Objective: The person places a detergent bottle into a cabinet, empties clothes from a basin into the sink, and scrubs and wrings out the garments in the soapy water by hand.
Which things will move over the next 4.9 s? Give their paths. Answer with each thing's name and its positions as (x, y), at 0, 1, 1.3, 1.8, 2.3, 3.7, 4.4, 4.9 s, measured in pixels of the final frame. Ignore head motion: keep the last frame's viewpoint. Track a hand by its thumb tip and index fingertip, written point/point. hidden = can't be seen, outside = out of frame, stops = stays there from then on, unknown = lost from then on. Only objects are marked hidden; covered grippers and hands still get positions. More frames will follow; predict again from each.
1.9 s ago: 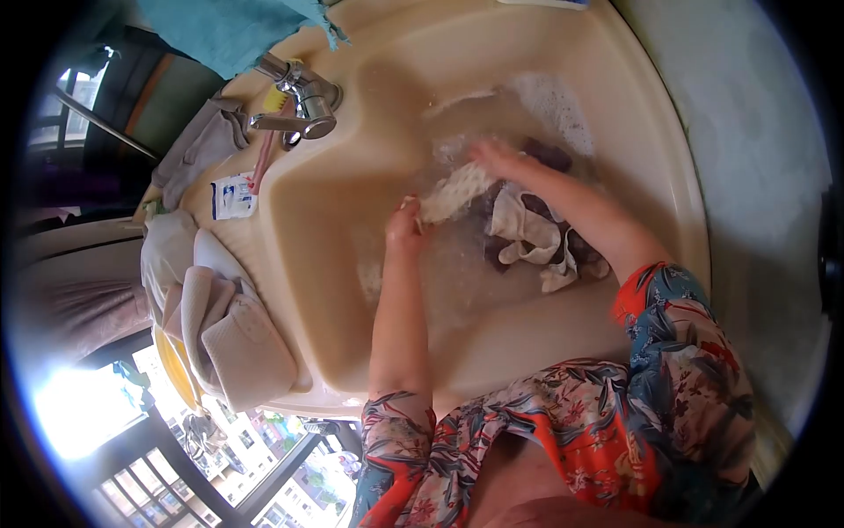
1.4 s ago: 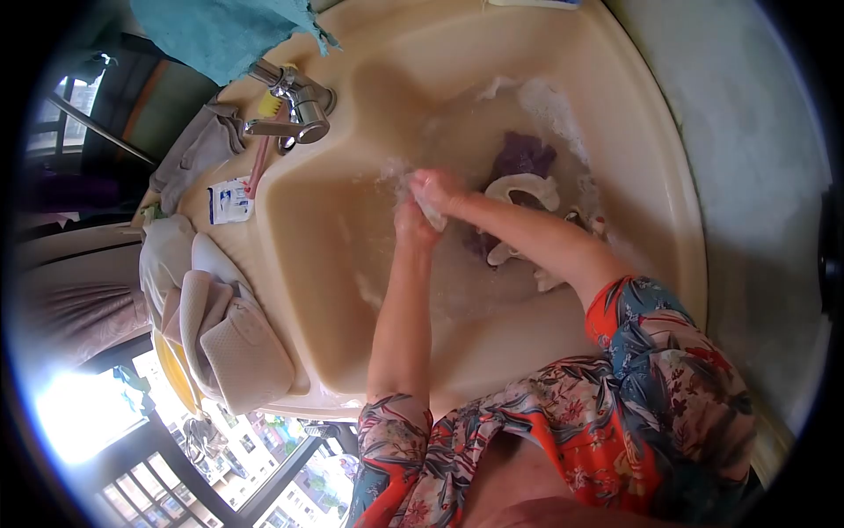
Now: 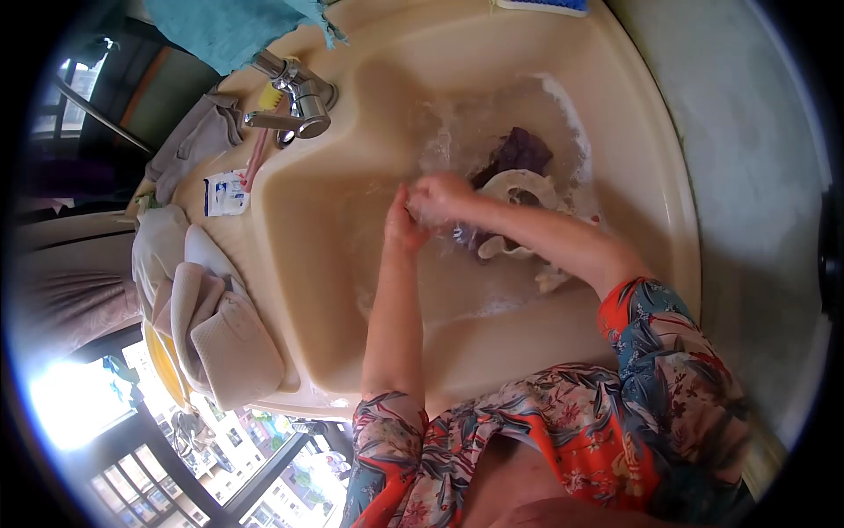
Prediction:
small cream sock: (417, 209) (423, 181) (404, 209) (403, 226) (394, 205) (431, 235) (413, 169) (314, 270)
left hand: (408, 190)/(423, 187) (380, 204)/(384, 203) (371, 214)/(370, 210) (368, 202)/(390, 198) (395, 242)/(402, 225) (446, 279)/(419, 283) (418, 212)/(409, 203) (257, 288)/(270, 268)
right hand: (415, 196)/(423, 191) (444, 168)/(447, 156) (445, 216)/(434, 205) (417, 278)/(406, 288) (375, 211)/(362, 207) (339, 243)/(353, 254) (365, 157)/(376, 165) (373, 231)/(362, 209)

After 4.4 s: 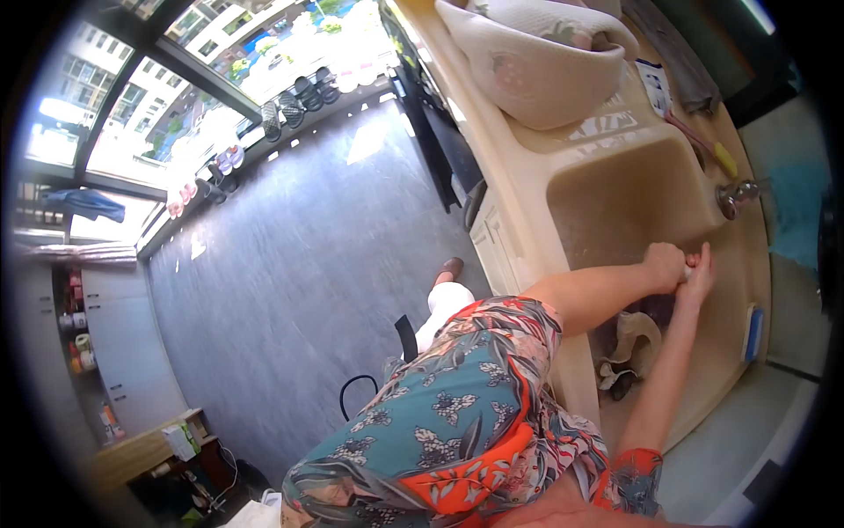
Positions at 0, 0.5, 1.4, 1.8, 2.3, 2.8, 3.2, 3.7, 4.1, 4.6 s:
small cream sock: (687, 272) (727, 251) outside stops
stained cream sock: (637, 335) (637, 335) (646, 334) (607, 315) (622, 289) (639, 259) (639, 257) (635, 269) (671, 251) (673, 224)
left hand: (675, 282)/(674, 272) (746, 224)/(735, 221) outside (690, 232)/(690, 232) (641, 264)/(636, 265) (670, 245)/(667, 248) (669, 243)/(660, 245) (660, 236)/(657, 241) (666, 261)/(669, 261) (679, 219)/(688, 234)
right hand: (708, 245)/(699, 249) (722, 281)/(722, 268) (662, 338)/(658, 340) (605, 309)/(609, 311) (644, 288)/(637, 283) (637, 265)/(640, 257) (664, 255)/(660, 248) (650, 268)/(654, 266) (676, 260)/(677, 253) (678, 235)/(677, 225)

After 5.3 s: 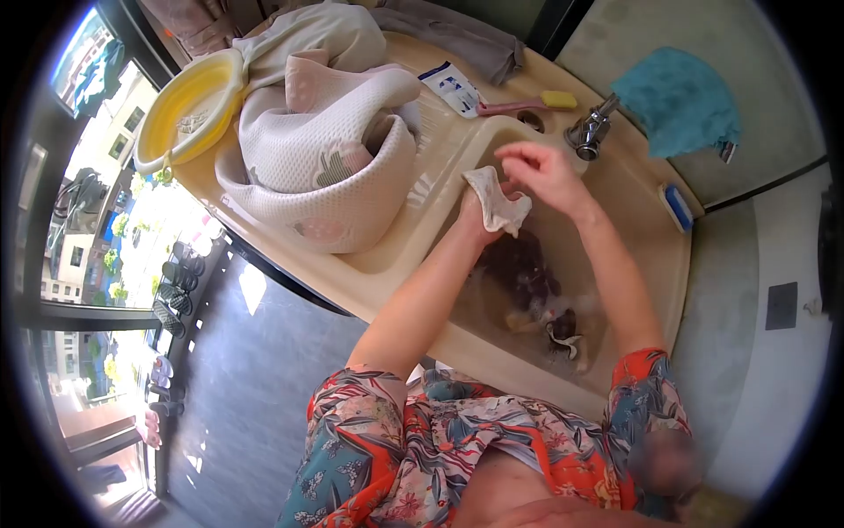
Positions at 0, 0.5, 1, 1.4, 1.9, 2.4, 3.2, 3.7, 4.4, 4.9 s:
stained cream sock: (497, 203) (503, 210) (502, 211) (500, 206) (506, 209) (549, 233) (536, 229) (532, 231) (539, 231) (560, 232)
small pale soap sliver: hidden hidden hidden (489, 108) (550, 207) hidden hidden hidden hidden hidden
left hand: (489, 172)/(508, 180) (520, 192)/(510, 187) (505, 180)/(514, 183) (528, 190)/(520, 186) (501, 171)/(538, 180) (537, 192)/(563, 205) (540, 194)/(568, 202) (547, 199)/(567, 206) (550, 202)/(569, 205) (567, 200)/(590, 207)
right hand: (505, 166)/(497, 155) (451, 96)/(456, 85) (441, 92)/(444, 88) (487, 97)/(482, 103) (555, 222)/(555, 201) (603, 217)/(594, 217) (560, 191)/(556, 204) (537, 206)/(541, 209) (551, 195)/(553, 207) (608, 194)/(601, 209)

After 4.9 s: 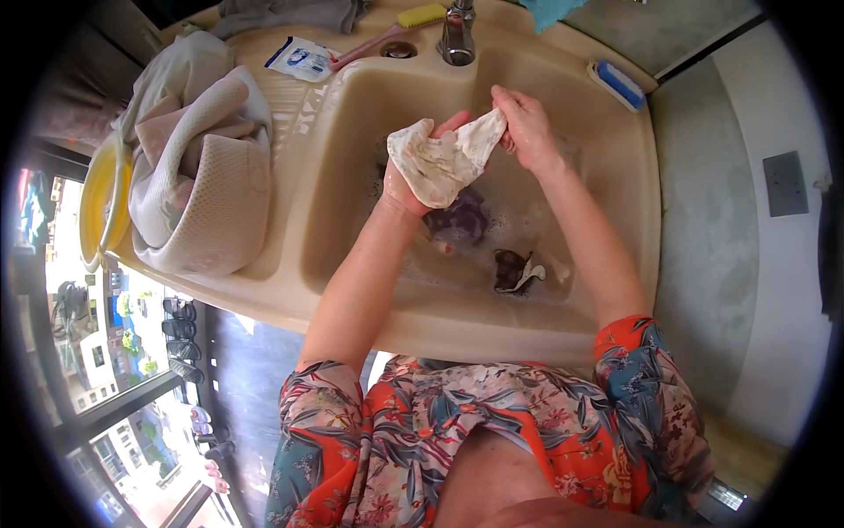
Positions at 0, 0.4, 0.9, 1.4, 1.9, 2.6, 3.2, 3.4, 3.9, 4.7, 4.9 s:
stained cream sock: (442, 160) (428, 162) (425, 164) (481, 197) (461, 195) (459, 177) (447, 169) (443, 166) (446, 156) hidden hidden
small pale soap sliver: hidden (457, 142) (441, 165) hidden hidden hidden hidden hidden hidden hidden hidden
left hand: (429, 122)/(470, 116) (415, 123)/(461, 122) (421, 127)/(466, 126) (465, 137)/(529, 163) (457, 147)/(497, 152) (459, 144)/(460, 142) (442, 142)/(456, 157) (434, 146)/(446, 155) (433, 149)/(446, 159) (437, 145)/(455, 154) (440, 145)/(455, 158)
right hand: (493, 93)/(491, 113) (460, 148)/(461, 137) (447, 163)/(441, 154) (432, 122)/(432, 155) (456, 176)/(462, 173) (467, 174)/(461, 172) (440, 170)/(444, 161) (434, 135)/(443, 148) (418, 162)/(430, 167) (438, 139)/(448, 150) (441, 134)/(448, 147)

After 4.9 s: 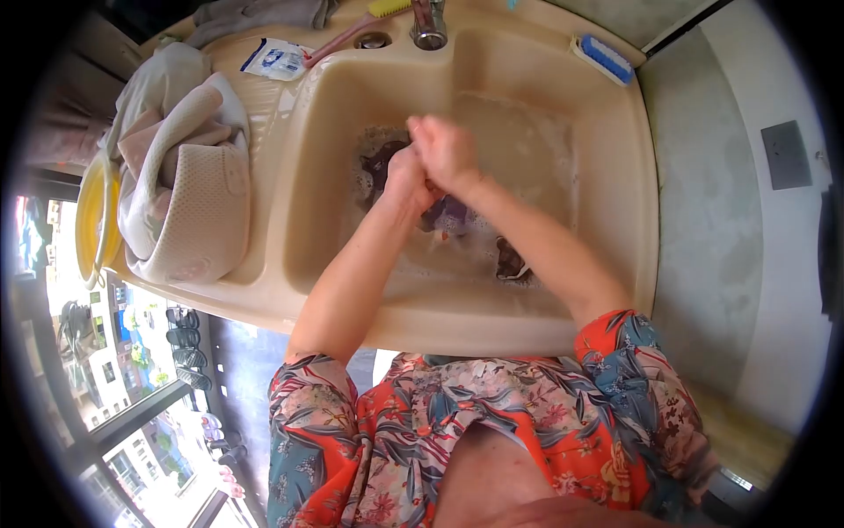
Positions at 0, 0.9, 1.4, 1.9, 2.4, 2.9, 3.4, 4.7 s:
stained cream sock: hidden (453, 143) (455, 147) (456, 151) (458, 155) (486, 153) (492, 159) (454, 148)
left hand: (418, 133)/(434, 144) (420, 132)/(432, 128) (398, 125)/(416, 125) (403, 135)/(419, 137) (414, 121)/(428, 129) (439, 131)/(442, 135) (468, 144)/(473, 144) (451, 131)/(451, 128)
right hand: (417, 120)/(426, 134) (478, 136)/(474, 126) (395, 132)/(409, 142) (406, 132)/(419, 144) (478, 138)/(479, 140) (504, 137)/(496, 128) (507, 144)/(496, 128) (469, 152)/(455, 161)

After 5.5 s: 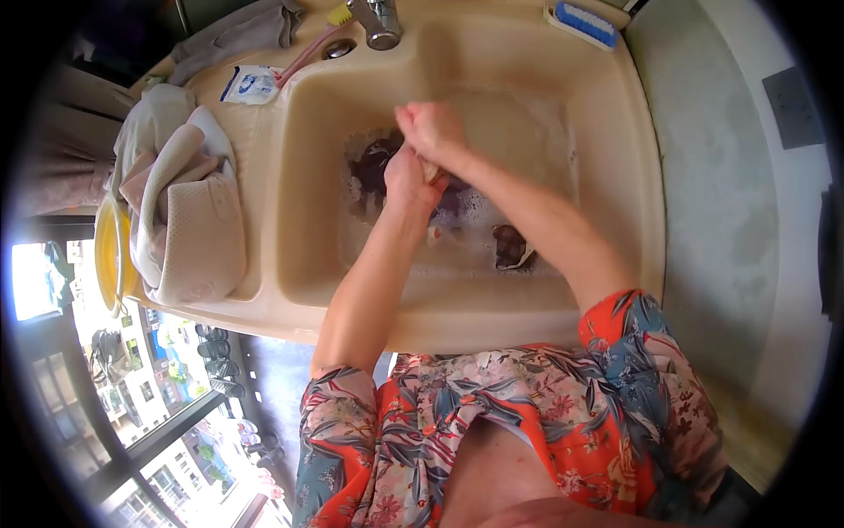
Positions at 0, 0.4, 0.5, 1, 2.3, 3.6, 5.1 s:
stained cream sock: (429, 166) (423, 161) (425, 158) (438, 142) (443, 160) hidden (436, 150)
left hand: (399, 139)/(416, 142) (399, 123)/(416, 127) (391, 128)/(406, 131) (437, 127)/(435, 136) (425, 127)/(436, 135) (393, 138)/(409, 126) (414, 141)/(420, 136)
right hand: (389, 128)/(402, 137) (399, 123)/(408, 131) (387, 148)/(396, 152) (442, 110)/(444, 118) (427, 121)/(435, 138) (390, 141)/(400, 149) (448, 136)/(445, 132)

